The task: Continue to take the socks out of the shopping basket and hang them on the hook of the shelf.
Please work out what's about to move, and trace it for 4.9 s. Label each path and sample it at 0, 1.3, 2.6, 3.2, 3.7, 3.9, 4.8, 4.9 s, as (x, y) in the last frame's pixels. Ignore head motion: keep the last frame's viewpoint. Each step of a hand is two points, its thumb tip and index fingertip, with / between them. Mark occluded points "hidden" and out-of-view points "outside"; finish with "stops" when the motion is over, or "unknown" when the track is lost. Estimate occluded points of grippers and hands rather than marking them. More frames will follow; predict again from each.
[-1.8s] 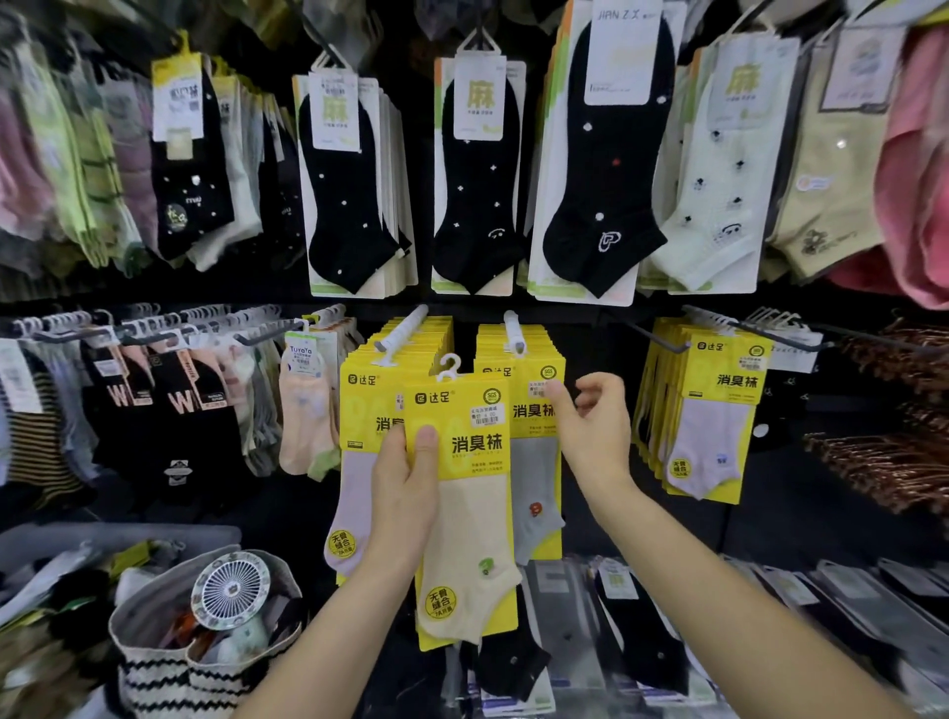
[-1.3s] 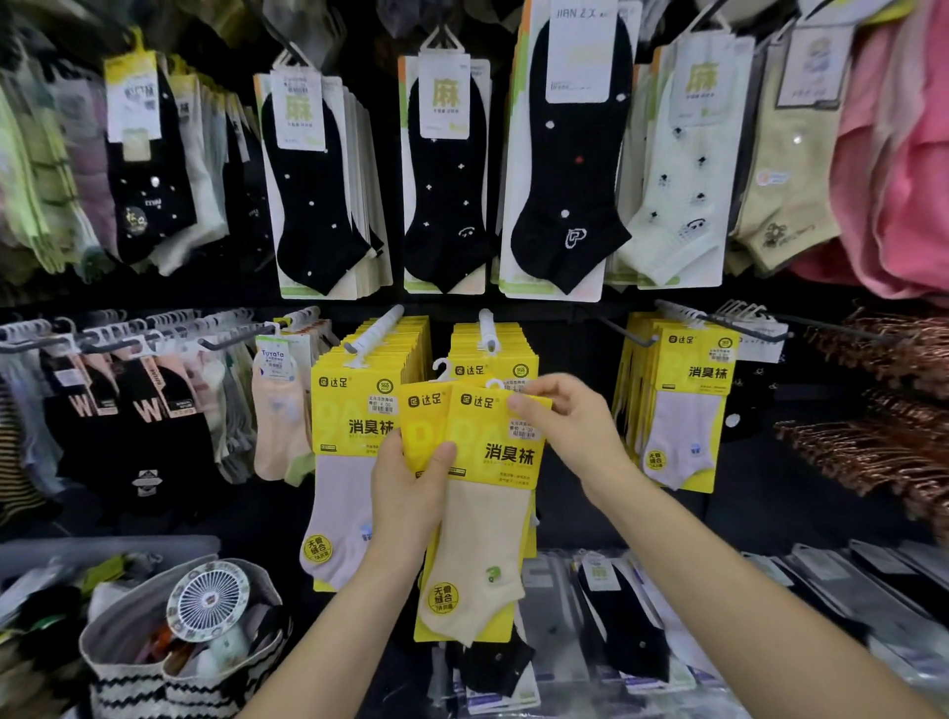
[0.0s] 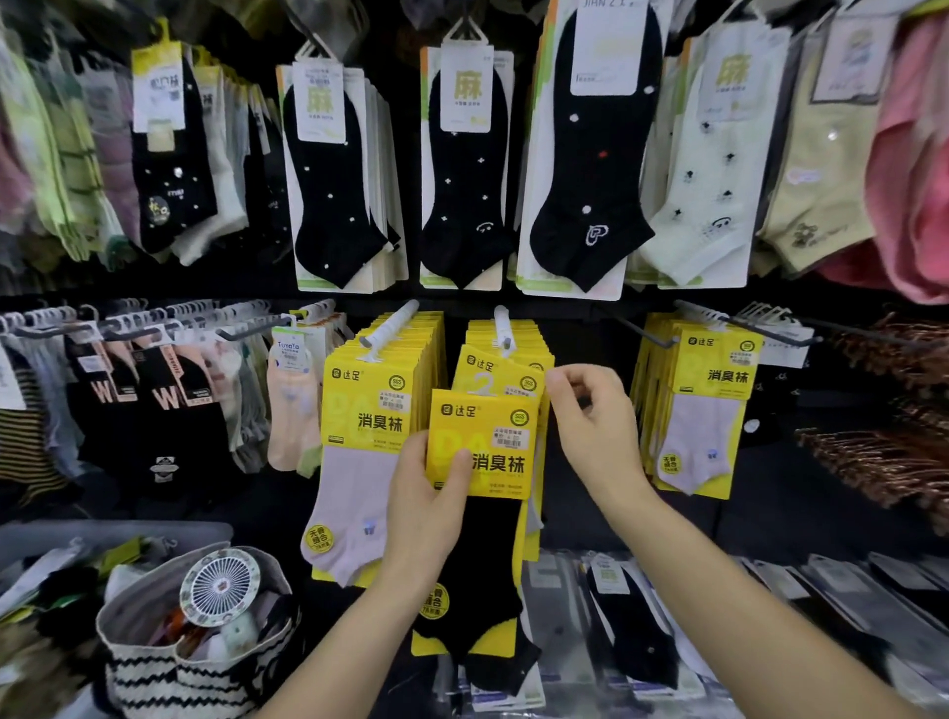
black sock pack on yellow card: (477, 526) (509, 471) (505, 462) stops
left hand: (466, 447)/(462, 437) (499, 412)/(495, 384) (462, 335)/(492, 347) (433, 444)/(444, 421) (325, 423)/(365, 433) (322, 421)/(363, 432) outside outside
right hand: (553, 372)/(546, 380) (507, 411)/(525, 383) (564, 331)/(526, 356) (541, 424)/(555, 388) (422, 424)/(389, 434) (419, 416)/(381, 430) outside outside

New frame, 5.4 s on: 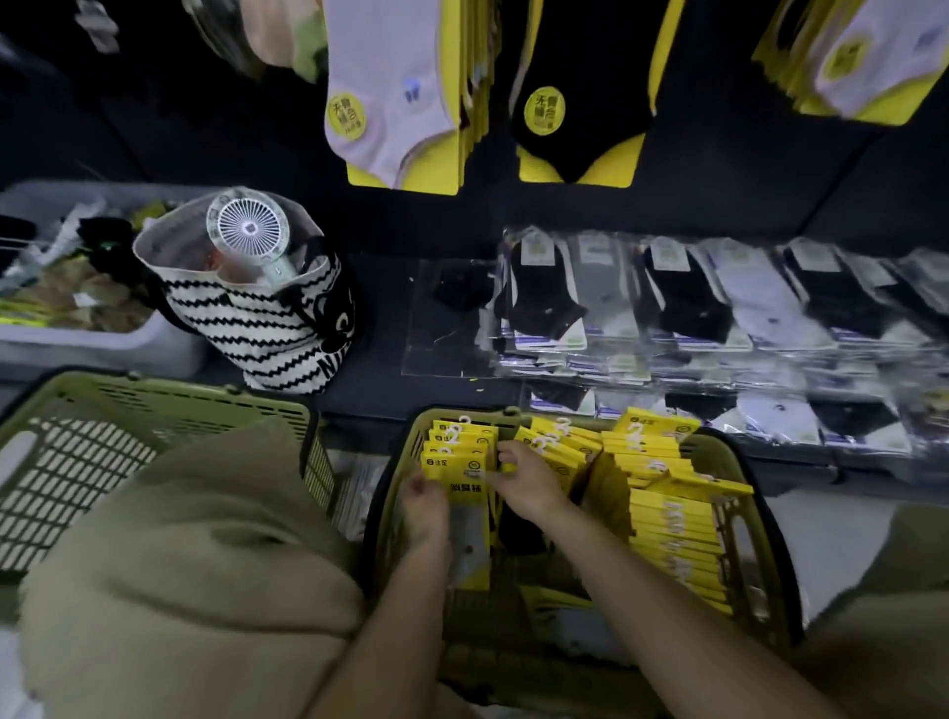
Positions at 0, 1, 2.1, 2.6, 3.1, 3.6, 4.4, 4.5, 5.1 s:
grey sock pack with red emblem: (463, 519) (489, 534) (546, 463) (695, 275) outside outside outside stops
black sock pack on yellow card: hidden hidden hidden hidden outside (495, 49) (474, 12) (525, 38) (605, 43)
left hand: (430, 478)/(431, 472) (492, 501)/(474, 471) (545, 386)/(531, 353) (634, 171)/(599, 113) outside outside outside outside outside
right hand: (477, 471)/(494, 448) (503, 511)/(512, 485) (557, 383)/(582, 369) (691, 121)/(743, 89) outside outside outside outside outside

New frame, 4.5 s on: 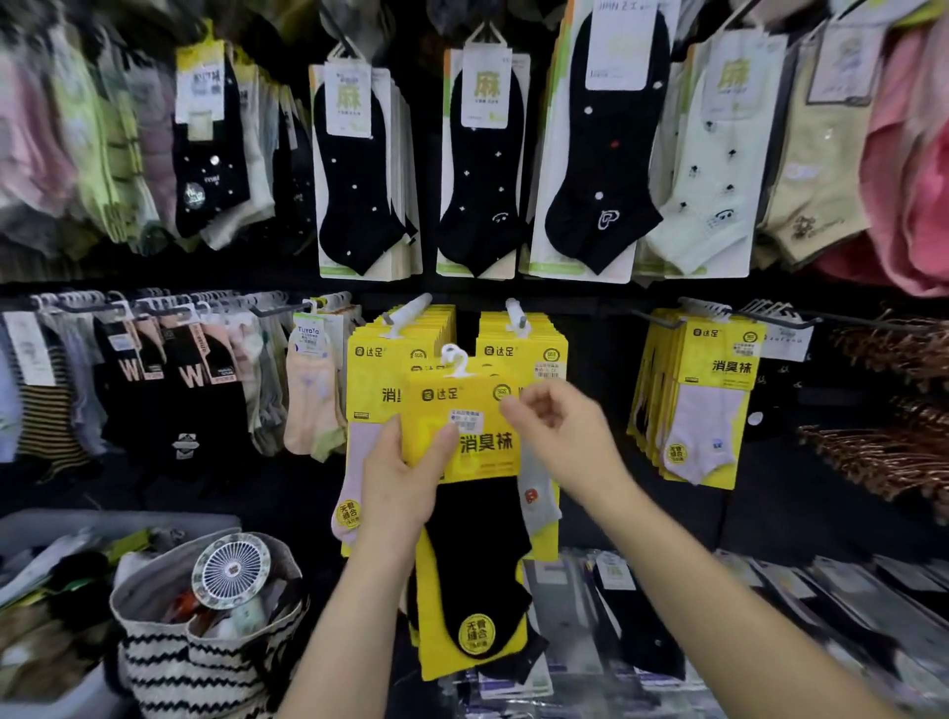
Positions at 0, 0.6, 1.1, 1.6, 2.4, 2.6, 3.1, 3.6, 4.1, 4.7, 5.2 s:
black sock pack on yellow card: (467, 522) (510, 527) (522, 521) (514, 456) (513, 349) (513, 349) (513, 349) hidden hidden hidden hidden
black sock pack with yellow emblem: hidden hidden hidden (402, 504) (463, 502) (505, 492) (519, 496) (511, 440) (501, 352) hidden hidden
cream sock pack with green emblem: hidden hidden hidden hidden hidden (434, 410) (455, 414) (422, 478) (503, 503) (514, 440) (515, 442)
left hand: (449, 425)/(443, 411) (504, 444)/(492, 430) (473, 422)/(486, 423) (359, 407)/(379, 388) (428, 407)/(442, 416) (460, 422)/(456, 409) (475, 435)/(470, 419) (406, 414)/(406, 395) (501, 439)/(494, 428) (490, 397)/(468, 375) (500, 389)/(484, 363)
right hand: (503, 399)/(518, 402) (530, 370)/(534, 380) (537, 369)/(542, 373) (526, 322)/(527, 327) (489, 395)/(505, 397) (518, 395)/(522, 399) (533, 344)/(532, 348) (528, 313)/(521, 321) (526, 348)/(524, 358) (532, 324)/(535, 315) (525, 387)/(528, 368)

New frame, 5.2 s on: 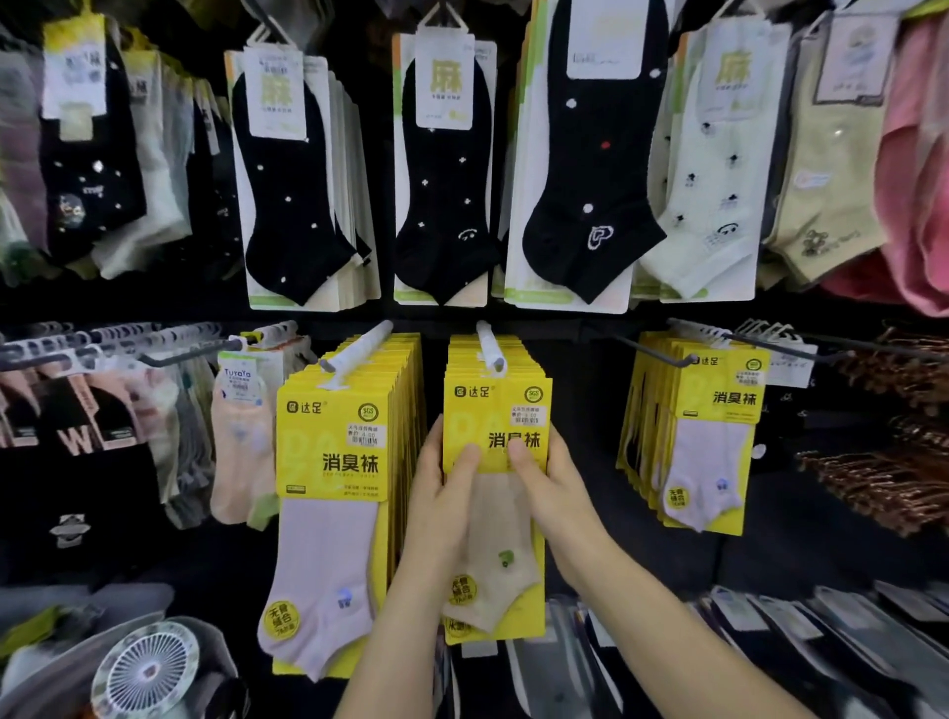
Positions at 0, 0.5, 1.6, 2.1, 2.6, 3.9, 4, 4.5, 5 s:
cream sock pack with green emblem: (495, 507) (495, 504) (494, 620) stops
left hand: (474, 443)/(455, 409) (466, 530)/(446, 496) outside outside outside outside outside outside outside
right hand: (504, 440)/(508, 413) (518, 527)/(544, 475) outside outside outside outside outside outside outside

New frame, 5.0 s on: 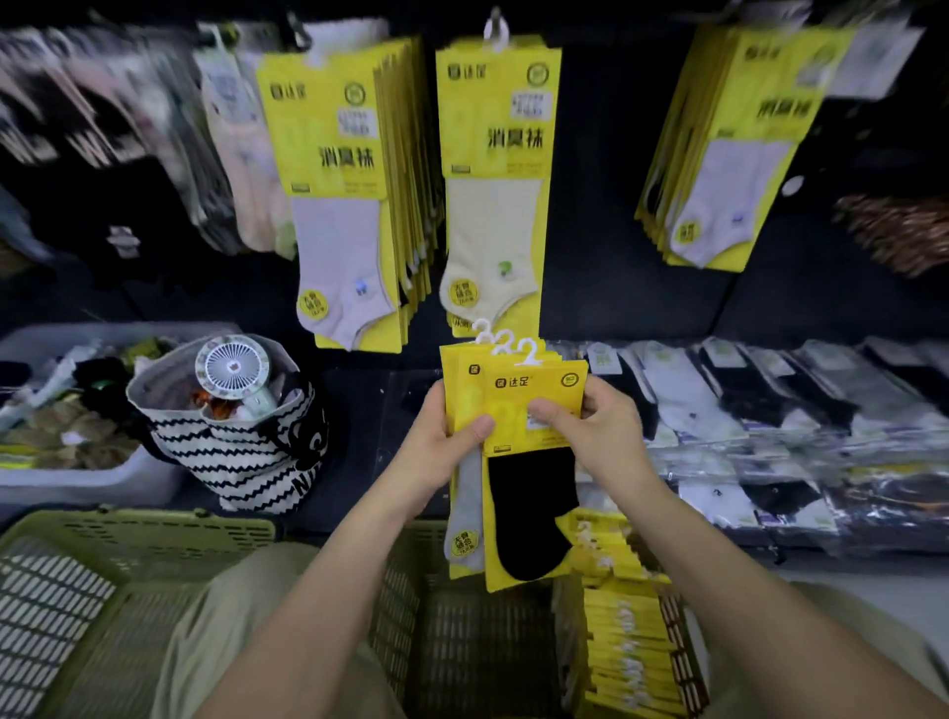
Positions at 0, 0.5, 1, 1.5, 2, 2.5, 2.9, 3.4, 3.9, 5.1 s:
black sock pack on yellow card: (532, 471) (536, 302) (496, 212) (506, 71) (506, 71) (506, 71) hidden hidden hidden hidden
grey sock pack with red emblem: (466, 471) (432, 309) (353, 231) (400, 253) (462, 265) (474, 276) (478, 224) (488, 207) (500, 62) hidden
pale pinkish-cream sock pack: hidden hidden hidden hidden hidden hidden (382, 276) (367, 282) (459, 275) (518, 228)
left hand: (496, 411)/(480, 381) (418, 215)/(411, 188) (317, 124)/(306, 80) (376, 151)/(374, 129) (437, 163)/(415, 135) (466, 196)/(450, 168) (366, 175)/(366, 153) (337, 185)/(337, 163) (434, 166)/(431, 151) (417, 173)/(430, 163)
right hand: (528, 403)/(542, 392) (561, 201)/(552, 193) (523, 107)/(513, 102) (535, 101)/(557, 111) (507, 123)/(534, 141) (525, 107)/(528, 109) (518, 9)/(513, 17) (510, 26)/(504, 30) (477, 119)/(515, 95) (484, 119)/(518, 109)

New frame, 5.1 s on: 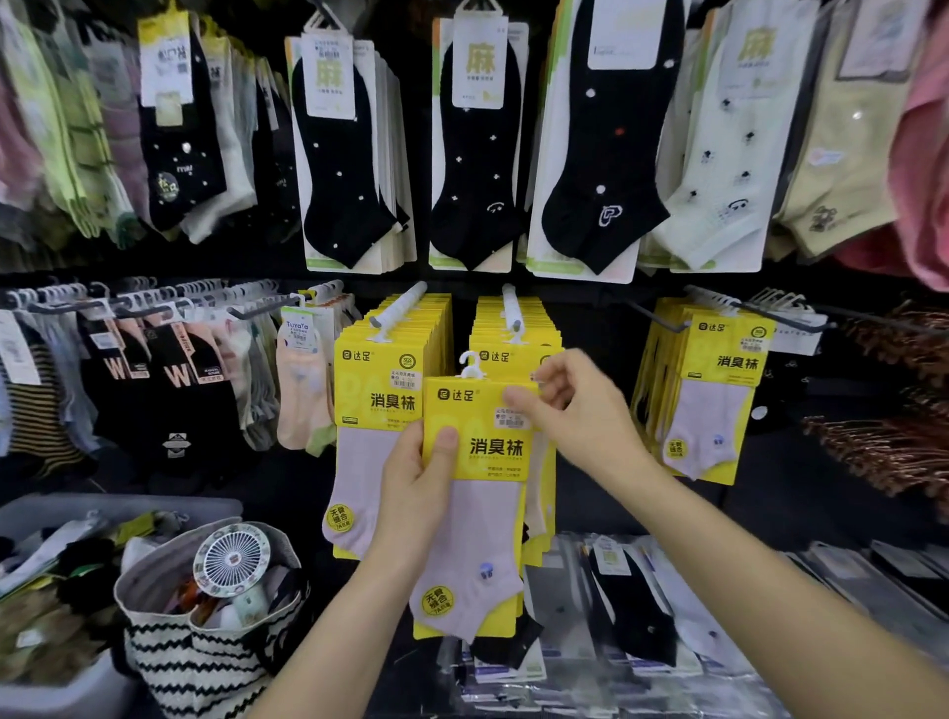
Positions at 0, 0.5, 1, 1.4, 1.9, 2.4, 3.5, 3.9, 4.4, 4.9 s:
lilac sock pack on yellow card: (474, 507) (529, 476) (509, 456) (551, 494) (551, 494) (551, 494) (551, 494) hidden hidden hidden
black sock pack with tilted sticker: hidden (450, 504) (408, 508) (461, 508) (516, 480) (509, 462) (495, 442) stops
left hand: (453, 424)/(464, 417) (419, 418)/(437, 420) (368, 427)/(386, 424) (436, 421)/(453, 418) (497, 415)/(485, 392) (494, 408)/(461, 375) (464, 625)/(447, 592) outside outside outside
right hand: (508, 391)/(534, 383) (558, 361)/(571, 361) (524, 355)/(541, 355) (523, 387)/(530, 393) (556, 354)/(551, 372) (539, 403)/(571, 384) (570, 687)/(579, 616) outside outside outside

